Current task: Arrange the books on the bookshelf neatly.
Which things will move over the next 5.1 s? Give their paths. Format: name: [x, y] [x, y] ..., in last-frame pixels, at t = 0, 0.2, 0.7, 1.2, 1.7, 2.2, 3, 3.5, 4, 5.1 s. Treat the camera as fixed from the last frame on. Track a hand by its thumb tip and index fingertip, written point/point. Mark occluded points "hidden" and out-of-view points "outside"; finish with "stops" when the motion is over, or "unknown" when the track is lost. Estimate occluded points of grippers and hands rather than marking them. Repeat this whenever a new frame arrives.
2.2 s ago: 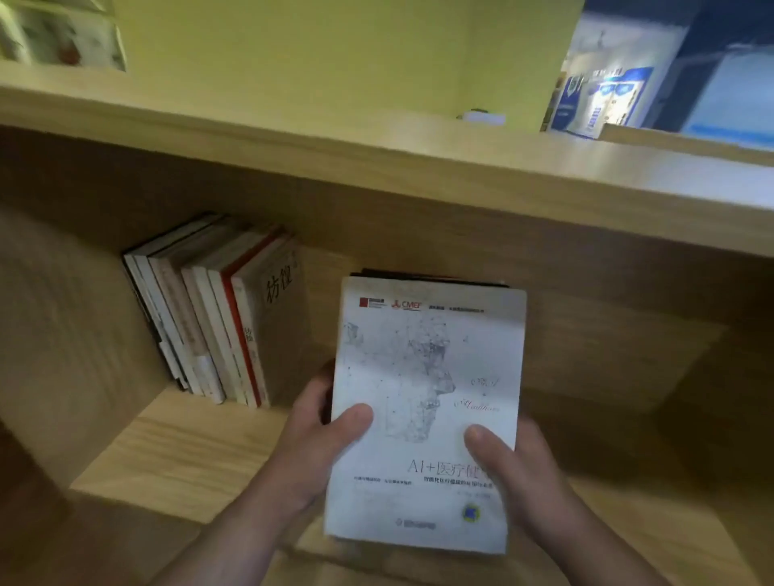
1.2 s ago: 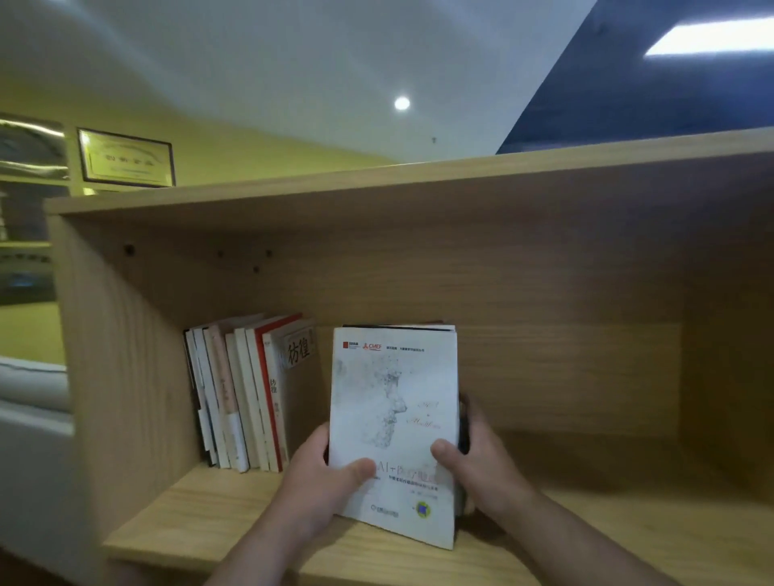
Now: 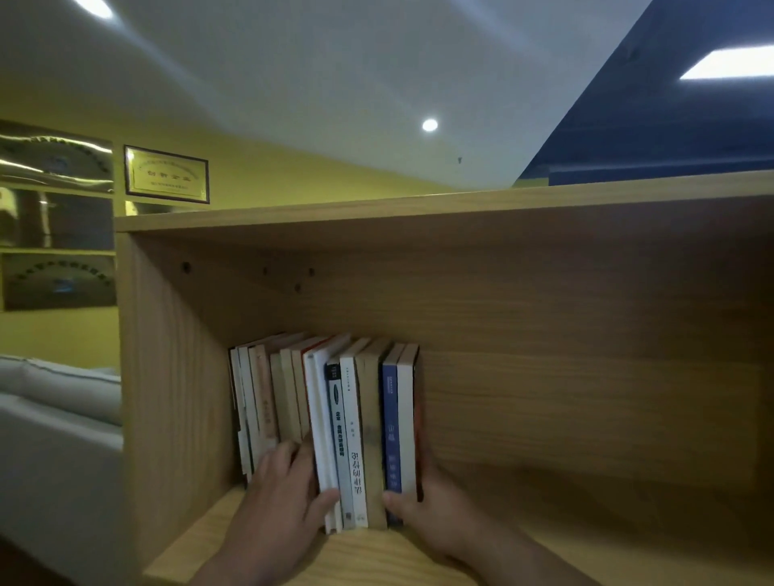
stack of books with white, grey and blue spines: [365, 435] [340, 435] [331, 432] [323, 437] [358, 425] [356, 412] stops
white AI healthcare book: [322, 437] [313, 434] [312, 404] [306, 392] [317, 394] stops
orange book with black band: [410, 425] [396, 423] [397, 417] [400, 417] [400, 419] [402, 417] [466, 427] [468, 414] [448, 425] [399, 427]
black book with orange sunset cover: [374, 433] [338, 434] [326, 432] [307, 443] [368, 406] stops
left hand: [340, 476]/[318, 422] [344, 490]/[297, 409] [344, 492]/[327, 418] [347, 482]/[349, 427] [355, 483]/[374, 420] [367, 477]/[368, 418] [370, 468]/[365, 422] [397, 379]/[428, 406] [433, 415]/[411, 370] [397, 409]/[379, 346]
right hand: [376, 489]/[411, 408] [356, 498]/[393, 411] [355, 496]/[390, 424] [374, 466]/[385, 428] [371, 476]/[389, 425] [376, 477]/[394, 421] [504, 417]/[490, 403] [507, 432]/[490, 400] [508, 410]/[486, 405] [387, 501]/[406, 426]

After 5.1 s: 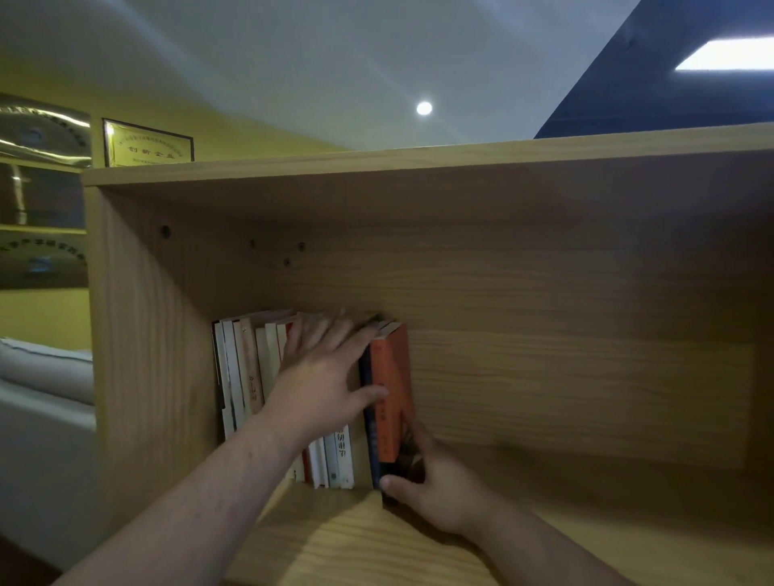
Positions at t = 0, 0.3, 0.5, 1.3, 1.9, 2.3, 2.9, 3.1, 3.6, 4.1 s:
black book with orange sunset cover: [359, 447] [359, 447] [359, 447] [355, 411] [346, 412] [332, 432] [289, 471] [323, 468] [437, 423] [431, 412]
left hand: [390, 385]/[372, 321] [387, 388]/[363, 317] [381, 367]/[354, 318] [353, 353]/[349, 318] [357, 418]/[347, 406] [342, 440]/[335, 418] [263, 476]/[261, 445] [288, 461]/[293, 433] [269, 415]/[346, 427] [409, 386]/[417, 365]
right hand: [378, 479]/[399, 405] [377, 468]/[403, 394] [375, 467]/[404, 394] [377, 465]/[405, 395] [378, 465]/[405, 394] [377, 466]/[405, 393] [369, 463]/[390, 400] [425, 388]/[415, 393] [525, 378]/[512, 364] [443, 519]/[452, 411]

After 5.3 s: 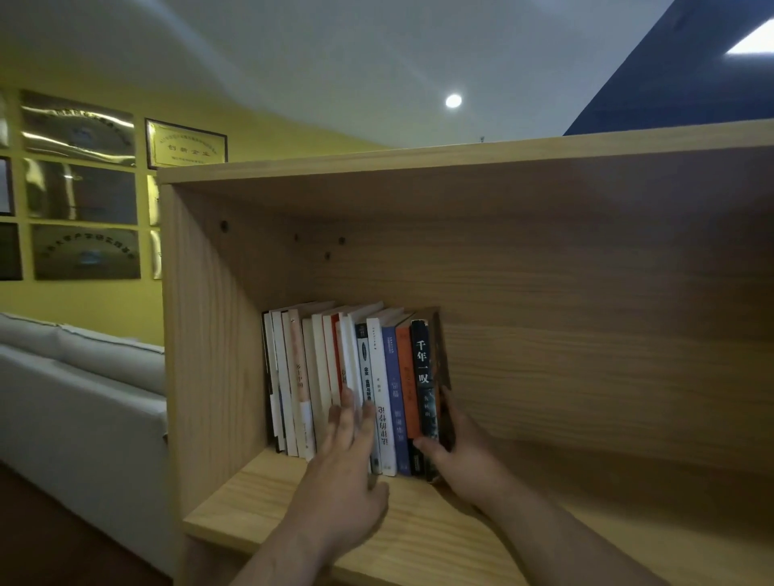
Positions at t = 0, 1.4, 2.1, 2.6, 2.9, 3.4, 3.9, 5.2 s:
white AI healthcare book: [352, 369] [358, 407] [334, 439] [542, 421] [492, 403] [455, 416] [433, 403] [435, 393]
left hand: [390, 476]/[366, 392] [354, 403]/[349, 381] [288, 423]/[291, 402] [414, 513]/[396, 494] [417, 528]/[394, 487] [415, 528]/[391, 482] [419, 527]/[392, 486] [339, 325]/[311, 320]
right hand: [409, 435]/[426, 380] [413, 439]/[438, 380] [430, 416]/[433, 377] [557, 423]/[551, 414] [502, 409]/[503, 405] [440, 445]/[447, 391] [429, 436]/[444, 378] [413, 469]/[445, 380]

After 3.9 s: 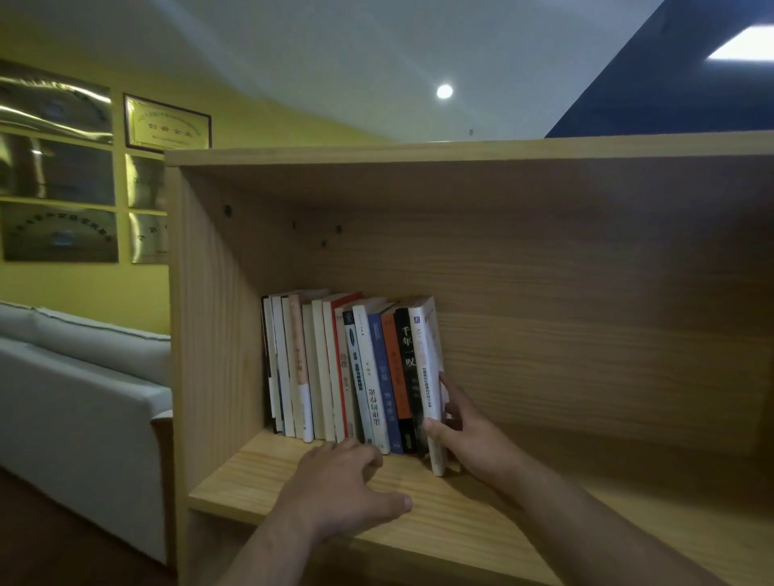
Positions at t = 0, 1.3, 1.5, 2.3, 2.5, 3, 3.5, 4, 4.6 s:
bunch of red, white and dark books: [327, 369] [327, 369] [349, 384] [339, 376] [336, 378] [324, 386] [321, 387] [273, 427] [368, 448]
left hand: [415, 497]/[387, 463] [338, 311]/[309, 306] [344, 317]/[313, 305] [352, 377]/[310, 366] [339, 380]/[307, 367] [340, 386]/[291, 369] [340, 381]/[294, 355] [282, 417]/[232, 400] [318, 444]/[299, 397]
right hand: [423, 417]/[438, 363] [406, 447]/[438, 365] [408, 445]/[439, 365] [408, 449]/[438, 368] [409, 449]/[440, 368] [421, 416]/[441, 368] [423, 416]/[438, 373] [415, 413]/[425, 376] [422, 373]/[392, 382]

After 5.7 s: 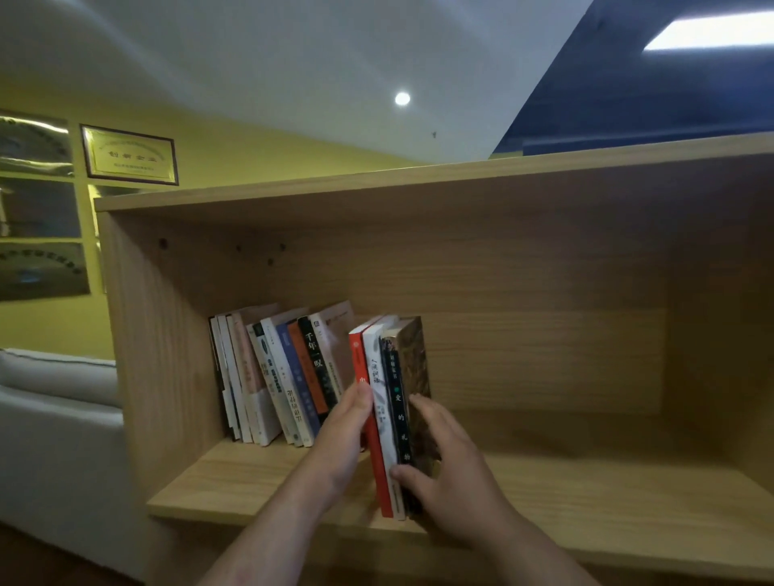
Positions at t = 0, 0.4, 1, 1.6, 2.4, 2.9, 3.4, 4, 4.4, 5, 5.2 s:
stack of books with white, grey and blue spines: [285, 382] [285, 382] [285, 382] [268, 379] [261, 378] stops
white AI healthcare book: [336, 353] [336, 353] [336, 353] [309, 378] [295, 379] stops
orange book with black band: [310, 377] [310, 377] [310, 377] [291, 378] [282, 378] stops
black book with orange sunset cover: [322, 369] [322, 369] [322, 369] [301, 377] [291, 378] stops
bunch of red, white and dark books: [392, 416] [381, 408] [333, 389] [331, 374] [320, 378] [327, 373] stops
bunch of books with red back cover: [229, 378] [229, 378] [229, 378] [229, 378] [229, 378] [229, 378] [219, 359] [226, 372] [222, 370] [164, 409] [117, 430]
thin book with grey photo cover: hidden hidden hidden hidden hidden hidden hidden hidden hidden [154, 388] [103, 412]
left hand: [373, 381]/[392, 370] [376, 377]/[389, 355] [303, 401]/[248, 375] [292, 412]/[258, 381] [285, 387]/[265, 367] [248, 371]/[224, 354] [251, 364]/[223, 362] [246, 366]/[230, 361] [246, 373]/[232, 374] [210, 407]/[175, 400] [174, 426]/[133, 422]
right hand: [387, 469]/[407, 388] [373, 463]/[384, 396] [341, 463]/[365, 396] [351, 438]/[368, 386] [350, 425]/[367, 370] [345, 425]/[369, 369] [345, 426]/[366, 372] [345, 424]/[371, 370] [345, 423]/[371, 369] [343, 424]/[369, 369] [344, 428]/[364, 380]

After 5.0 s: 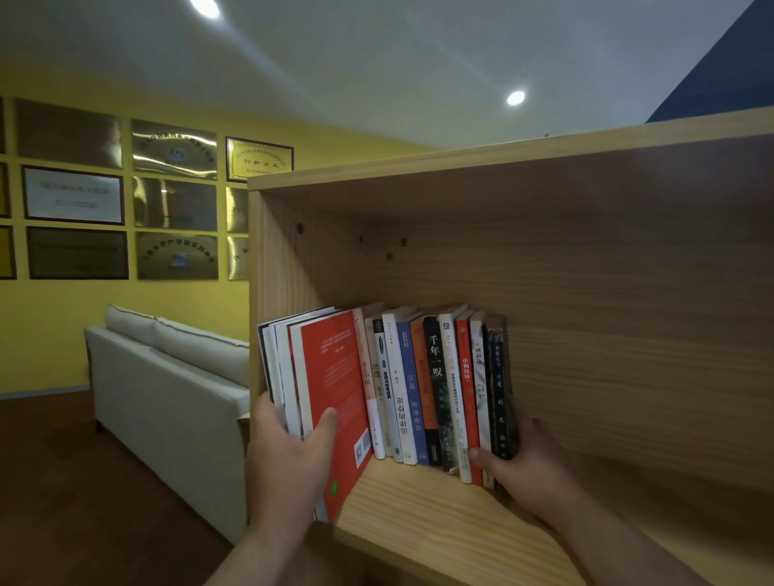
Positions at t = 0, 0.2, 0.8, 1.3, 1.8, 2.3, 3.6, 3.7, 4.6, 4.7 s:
bunch of books with red back cover: [317, 411] [271, 433] [508, 494] [716, 478] [621, 428] [588, 436] [566, 419] [573, 421] [629, 398] [638, 400]
thin book with grey photo cover: [281, 375] [237, 393] hidden hidden [631, 385] [526, 403] [507, 419] [513, 416] [508, 381] [499, 354]
left hand: [330, 404]/[298, 391] [298, 420]/[262, 408] [399, 444]/[385, 407] [517, 438]/[499, 407] [465, 450]/[444, 400] [538, 405]/[538, 375] [499, 364]/[485, 308] [506, 354]/[498, 311] [462, 334]/[462, 329] [444, 331]/[449, 328]
right hand: [465, 449]/[496, 388] [465, 454]/[488, 400] [510, 409]/[479, 394] [647, 449]/[698, 424] [572, 413]/[619, 417] [530, 456]/[539, 445] [530, 461]/[546, 395] [537, 462]/[551, 394] [560, 449]/[566, 406] [565, 447]/[571, 409]

